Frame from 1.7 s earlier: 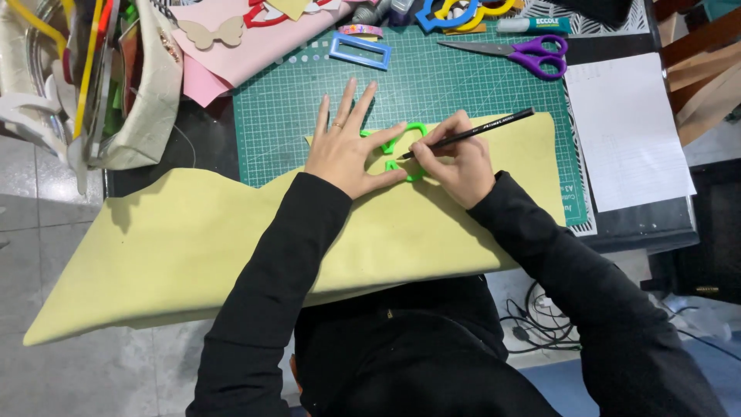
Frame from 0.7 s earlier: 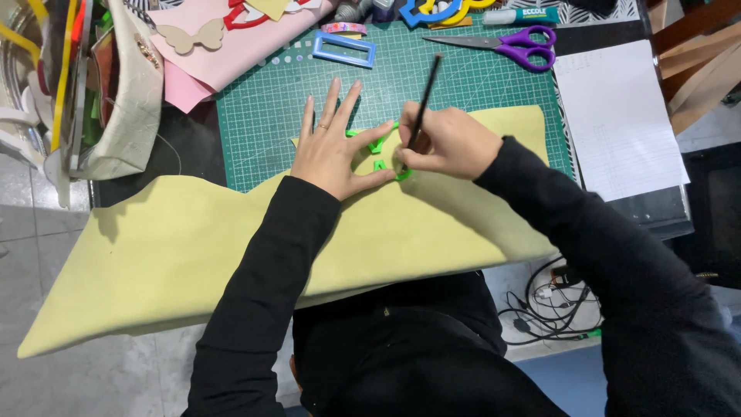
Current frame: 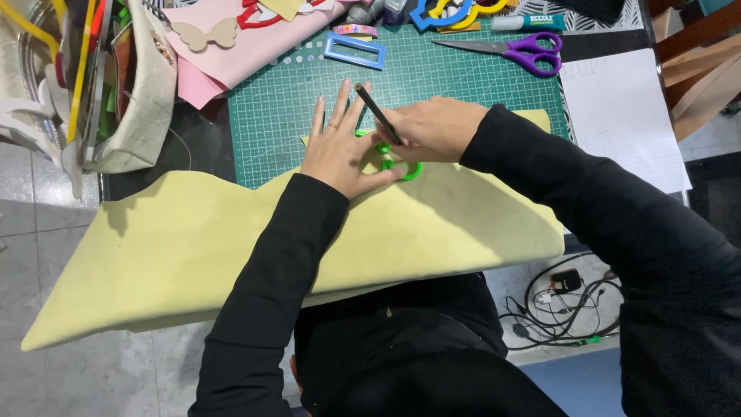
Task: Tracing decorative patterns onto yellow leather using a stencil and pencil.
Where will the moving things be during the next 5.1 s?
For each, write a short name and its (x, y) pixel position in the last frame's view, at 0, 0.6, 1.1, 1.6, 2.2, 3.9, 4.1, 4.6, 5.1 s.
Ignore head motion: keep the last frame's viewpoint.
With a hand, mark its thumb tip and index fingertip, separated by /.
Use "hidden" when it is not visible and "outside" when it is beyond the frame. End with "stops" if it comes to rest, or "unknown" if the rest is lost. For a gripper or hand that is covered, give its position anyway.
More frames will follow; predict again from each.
black pencil: (381, 116) (385, 121) (484, 75) (442, 147) (595, 111) hidden (500, 10) (509, 21) (537, 36)
green butterfly stencil: (386, 155) (385, 156) (385, 153) (383, 151) (542, 57) outside stops
blue double-oval bow stencil: (441, 13) (441, 13) (441, 13) (441, 13) (441, 13) (441, 13) (451, 1) (455, 10) (465, 8)
left hand: (399, 171)/(390, 135) (401, 172)/(391, 129) (401, 175)/(397, 125) (371, 133)/(352, 78) (290, 103)/(308, 60) (160, 112)/(206, 93) (149, 123)/(197, 98) (348, 169)/(327, 176) (358, 232)/(335, 196)
right hand: (396, 146)/(397, 135) (392, 149)/(397, 139) (433, 94)/(427, 81) (410, 181)/(411, 103) (551, 101)/(602, 25) unknown

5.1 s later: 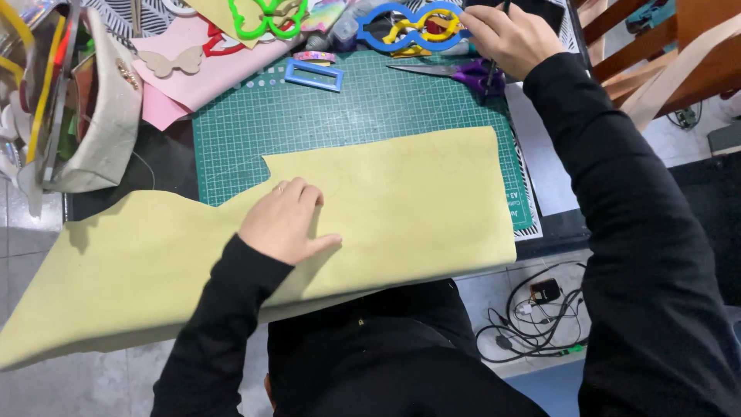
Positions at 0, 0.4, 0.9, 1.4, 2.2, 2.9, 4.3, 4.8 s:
black pencil: (496, 56) (583, 52) (552, 197) (542, 182) stops
blue double-oval bow stencil: (413, 28) (548, 19) (472, 186) (481, 169) (482, 177) stops
left hand: (336, 238)/(314, 204) (365, 236)/(333, 206) (378, 223)/(347, 181) (430, 210)/(407, 160) (434, 207)/(413, 170) (430, 202)/(413, 169) (435, 207)/(413, 172) (438, 208)/(412, 175)
right hand: (473, 30)/(466, 9) (568, 14)/(564, 20) (512, 187)/(513, 162) (504, 182)/(506, 161) (508, 185)/(509, 165) (509, 178)/(509, 160) (507, 183)/(507, 165) (506, 184)/(506, 166)

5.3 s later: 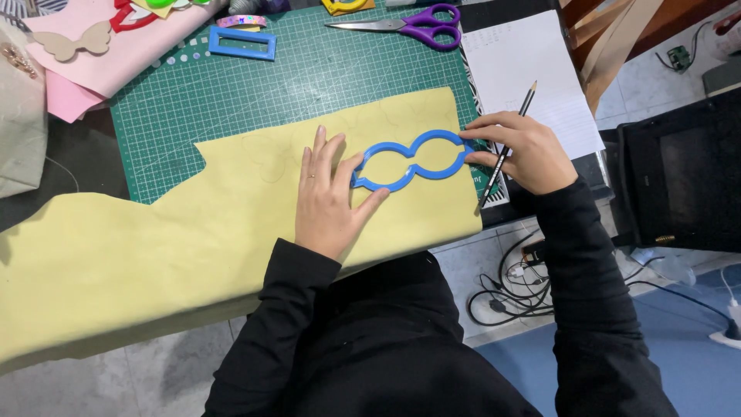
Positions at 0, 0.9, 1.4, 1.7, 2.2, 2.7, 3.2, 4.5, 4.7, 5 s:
black pencil: (507, 147) (504, 148) (518, 142) (486, 144) (429, 163) (423, 167) (426, 155) (453, 98) (460, 97) (472, 91)
left hand: (392, 192)/(361, 158) (394, 192)/(375, 147) stops
right hand: (467, 155)/(465, 136) (465, 159)/(465, 140) (483, 144)/(471, 130) (424, 155)/(431, 145) (380, 165)/(395, 164) (374, 169)/(389, 168) (378, 168)/(392, 164) (421, 138)/(431, 128) (426, 137)/(436, 127) (431, 131)/(442, 121)

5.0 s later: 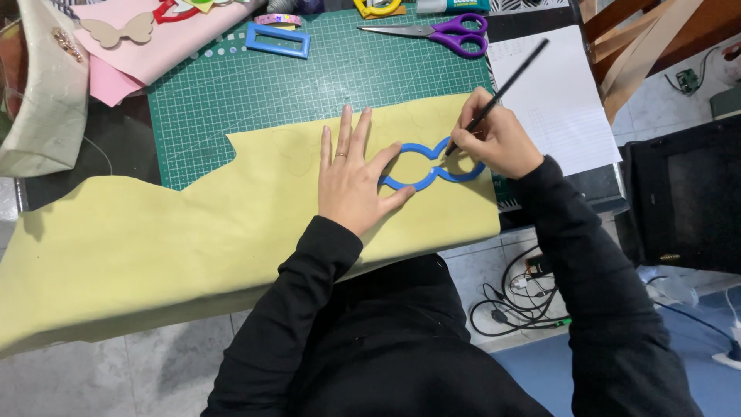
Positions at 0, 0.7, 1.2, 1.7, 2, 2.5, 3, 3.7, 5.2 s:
black pencil: (496, 98) (454, 140) (476, 167) (498, 165) (510, 146) (517, 133) (539, 139) (548, 149) (526, 107)
right hand: (453, 135)/(464, 126) (406, 159)/(419, 150) (430, 155)/(443, 158) (446, 158)/(462, 163) (456, 149)/(473, 151) (466, 139)/(482, 141) (486, 135)/(503, 137) (497, 141)/(515, 146) (488, 143)/(501, 134)

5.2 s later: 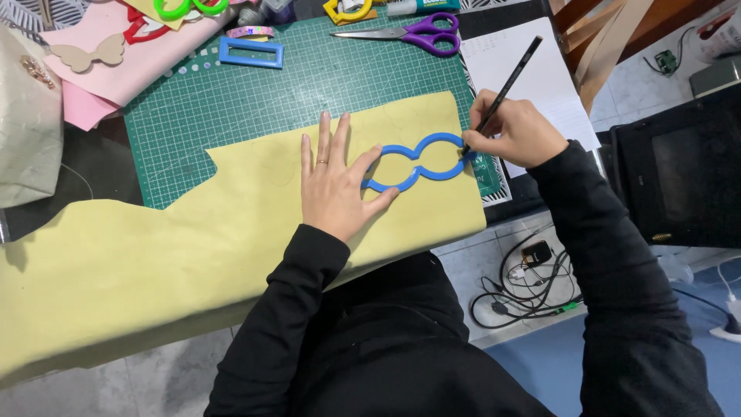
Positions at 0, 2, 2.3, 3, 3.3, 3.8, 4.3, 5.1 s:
black pencil: (500, 98) hidden hidden (605, 96) (608, 102) (604, 103) (531, 225) (515, 221)
blue double-oval bow stencil: (416, 162) (419, 166) (419, 165) (417, 162) (419, 161) (419, 162) (422, 164) (297, 196)
left hand: (397, 190)/(378, 149) (399, 193)/(381, 150) (398, 195)/(380, 153) (396, 194)/(381, 150) (400, 191)/(382, 149) (400, 191)/(382, 150) (404, 195)/(384, 149) (279, 235)/(249, 194)

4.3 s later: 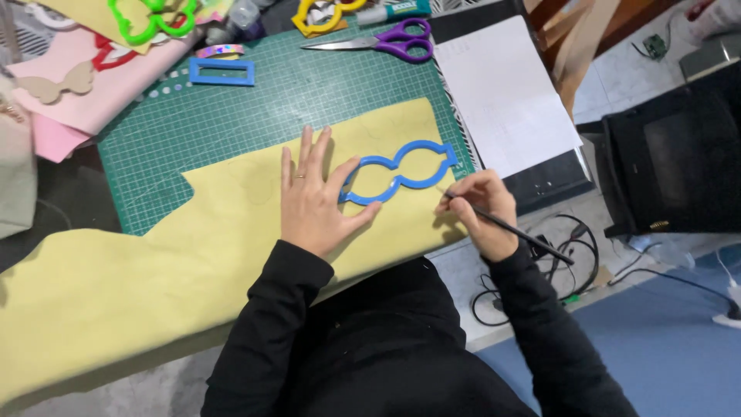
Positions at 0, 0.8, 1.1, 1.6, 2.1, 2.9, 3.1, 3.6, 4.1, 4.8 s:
black pencil: (507, 227) (490, 225) (448, 232) (369, 211) (363, 210) stops
blue double-oval bow stencil: (396, 173) (272, 213) (286, 212) (285, 208) (286, 210) stops
left hand: (381, 204)/(358, 161) (256, 253)/(223, 216) (276, 245)/(243, 204) (275, 239)/(243, 201) (274, 241)/(243, 202) stops
right hand: (452, 198)/(459, 190) (471, 179)/(455, 173) (433, 170)/(415, 171) (340, 198)/(344, 184) (340, 198)/(349, 186) stops

